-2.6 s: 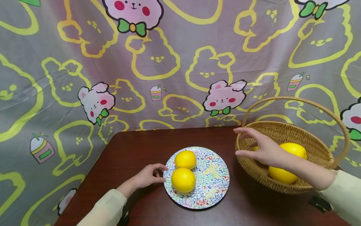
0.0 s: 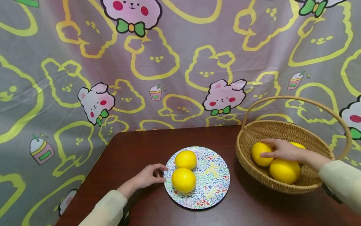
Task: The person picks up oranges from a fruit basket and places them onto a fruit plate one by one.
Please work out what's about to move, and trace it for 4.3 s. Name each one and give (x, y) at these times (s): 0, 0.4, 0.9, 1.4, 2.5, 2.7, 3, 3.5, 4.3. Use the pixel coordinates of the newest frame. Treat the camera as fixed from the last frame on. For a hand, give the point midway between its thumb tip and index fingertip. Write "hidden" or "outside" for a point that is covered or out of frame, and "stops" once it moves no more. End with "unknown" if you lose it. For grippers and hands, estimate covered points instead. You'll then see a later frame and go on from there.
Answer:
yellow orange: (263, 154) (262, 155) (260, 155) (258, 156) (256, 145) (255, 143) (256, 141) (254, 137) (243, 137)
right hand: (261, 148) (261, 150) (260, 151) (257, 152) (255, 142) (255, 139) (255, 137) (253, 134) (241, 134)

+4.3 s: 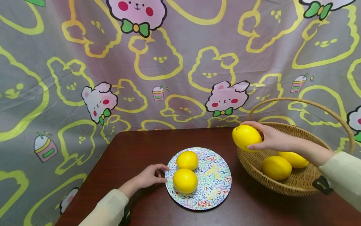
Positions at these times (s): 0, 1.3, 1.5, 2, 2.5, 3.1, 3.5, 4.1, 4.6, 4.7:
yellow orange: (247, 138) (219, 143) (215, 143) (209, 149) (209, 154) (208, 156) (206, 155) (205, 153) (205, 150) (205, 150)
right hand: (244, 136) (216, 142) (213, 143) (208, 152) (208, 156) (206, 157) (205, 156) (204, 152) (207, 144) (209, 142)

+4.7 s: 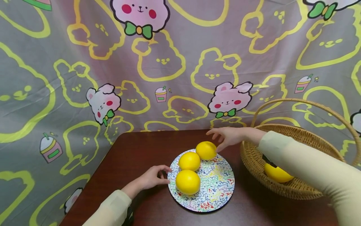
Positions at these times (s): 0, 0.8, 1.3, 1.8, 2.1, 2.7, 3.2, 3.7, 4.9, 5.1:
right hand: (212, 144) (229, 139) (237, 144) (250, 143) (255, 144) (264, 144) (272, 150) (277, 158) (276, 170) (274, 170)

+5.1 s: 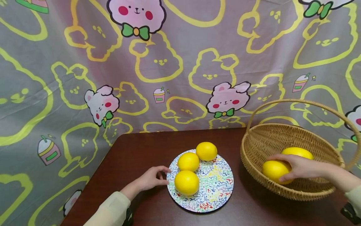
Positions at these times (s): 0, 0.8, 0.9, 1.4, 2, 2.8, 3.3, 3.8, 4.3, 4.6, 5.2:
yellow orange: (277, 171) (276, 171) (276, 171) (277, 171) (278, 166) (276, 157) (275, 153) (274, 152) (274, 150) (273, 148) (269, 145)
right hand: (273, 169) (272, 171) (271, 171) (272, 170) (273, 164) (272, 156) (271, 152) (271, 151) (270, 149) (269, 147) (265, 144)

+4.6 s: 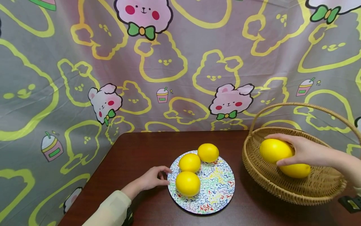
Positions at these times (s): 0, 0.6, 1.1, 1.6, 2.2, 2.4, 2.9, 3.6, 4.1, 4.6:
yellow orange: (276, 151) (273, 149) (261, 149) (251, 150) (237, 157) (234, 159) (228, 161) (223, 167) (218, 168) (216, 169)
right hand: (272, 150) (268, 148) (255, 148) (245, 150) (231, 157) (228, 160) (225, 163) (220, 169) (215, 169) (212, 171)

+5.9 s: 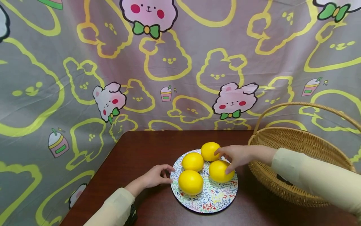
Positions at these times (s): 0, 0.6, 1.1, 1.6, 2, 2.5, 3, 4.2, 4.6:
right hand: (219, 165) (224, 160) (231, 157) (244, 153) (252, 151) (260, 150) (269, 150) (285, 149) (289, 150)

